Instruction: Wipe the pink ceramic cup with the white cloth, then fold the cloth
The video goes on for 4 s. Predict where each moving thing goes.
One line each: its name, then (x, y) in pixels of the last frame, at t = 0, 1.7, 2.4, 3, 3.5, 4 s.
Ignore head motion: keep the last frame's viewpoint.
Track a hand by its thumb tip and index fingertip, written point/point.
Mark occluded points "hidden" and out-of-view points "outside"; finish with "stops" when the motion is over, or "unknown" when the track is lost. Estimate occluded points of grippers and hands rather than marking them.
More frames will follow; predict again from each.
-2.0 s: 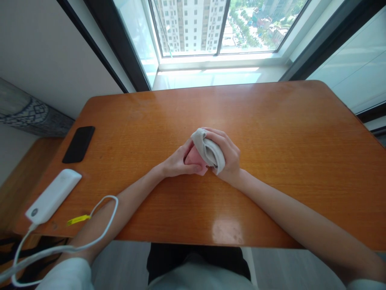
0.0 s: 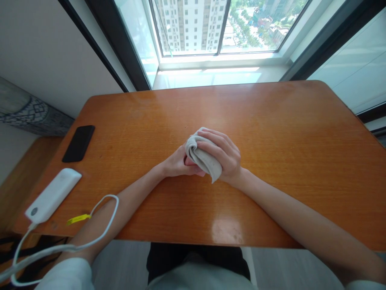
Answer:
pink ceramic cup: (191, 162) hidden (198, 153) (198, 159) (196, 161) (193, 163)
white cloth: (204, 157) (198, 158) (210, 138) (209, 150) (201, 157) (206, 157)
right hand: (198, 161)/(195, 146) (191, 166)/(183, 167) (206, 145)/(204, 128) (204, 161)/(205, 140) (200, 163)/(190, 162) (202, 159)/(198, 145)

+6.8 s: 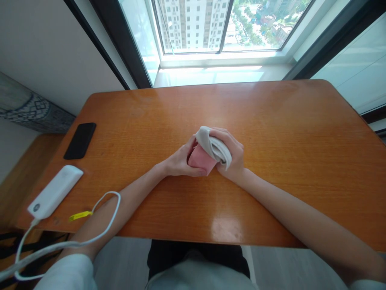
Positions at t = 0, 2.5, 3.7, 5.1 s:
pink ceramic cup: hidden hidden (197, 151) (195, 141)
white cloth: (213, 146) (210, 147) (211, 136) hidden
right hand: (205, 155)/(204, 136) (203, 154)/(200, 134) (199, 147)/(194, 132) unknown

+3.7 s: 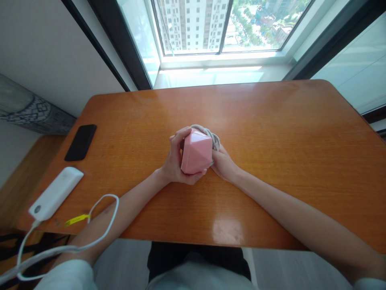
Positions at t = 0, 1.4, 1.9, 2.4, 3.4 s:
pink ceramic cup: (197, 152) (195, 142) (186, 149) hidden hidden
white cloth: (210, 137) hidden hidden (184, 160) (187, 153)
left hand: (203, 180)/(187, 131) (173, 125)/(187, 132) (174, 128)/(174, 143) unknown

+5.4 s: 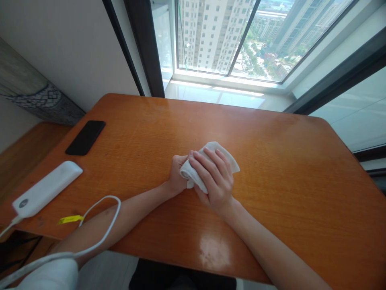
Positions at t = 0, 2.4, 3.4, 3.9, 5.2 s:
pink ceramic cup: hidden hidden (205, 173) (210, 171) (216, 149)
white cloth: (205, 165) (219, 171) (229, 171) hidden (176, 243)
right hand: (197, 180)/(191, 161) (221, 154)/(210, 158) (228, 150)/(217, 153) unknown

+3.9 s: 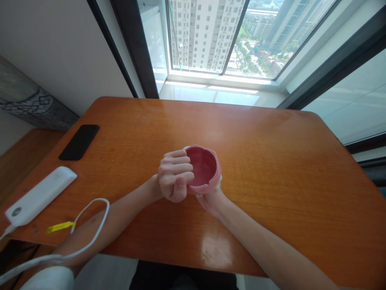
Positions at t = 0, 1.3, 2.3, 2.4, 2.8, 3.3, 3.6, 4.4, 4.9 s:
pink ceramic cup: (202, 169) (210, 147) (205, 148) stops
white cloth: hidden (173, 243) (196, 200) (196, 200) (196, 200) (196, 200) (198, 201) (196, 194) (196, 202)
left hand: (186, 179)/(177, 187) (216, 155)/(198, 159) unknown

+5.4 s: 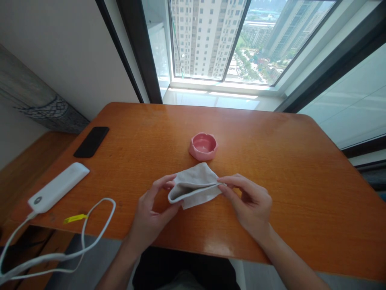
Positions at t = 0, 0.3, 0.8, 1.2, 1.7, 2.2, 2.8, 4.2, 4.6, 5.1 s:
white cloth: (195, 187) (176, 154) (113, 73) (183, 195) (191, 214) (192, 215) (193, 213) (185, 186) (183, 181) (180, 180)
left hand: (177, 198)/(174, 181) (144, 127)/(145, 126) (75, 68)/(59, 54) (172, 239)/(179, 238) (160, 234)/(163, 222) (152, 221)/(154, 202) (171, 209)/(173, 202) (169, 184)/(171, 176) (168, 180)/(168, 168) (177, 183)/(176, 163)
right hand: (219, 184)/(217, 183) (200, 113)/(198, 115) (181, 75)/(174, 78) (218, 220)/(212, 219) (224, 227)/(213, 215) (205, 193)/(203, 179) (197, 199)/(192, 190) (198, 177)/(196, 171) (199, 172)/(193, 173) (187, 182)/(180, 166)

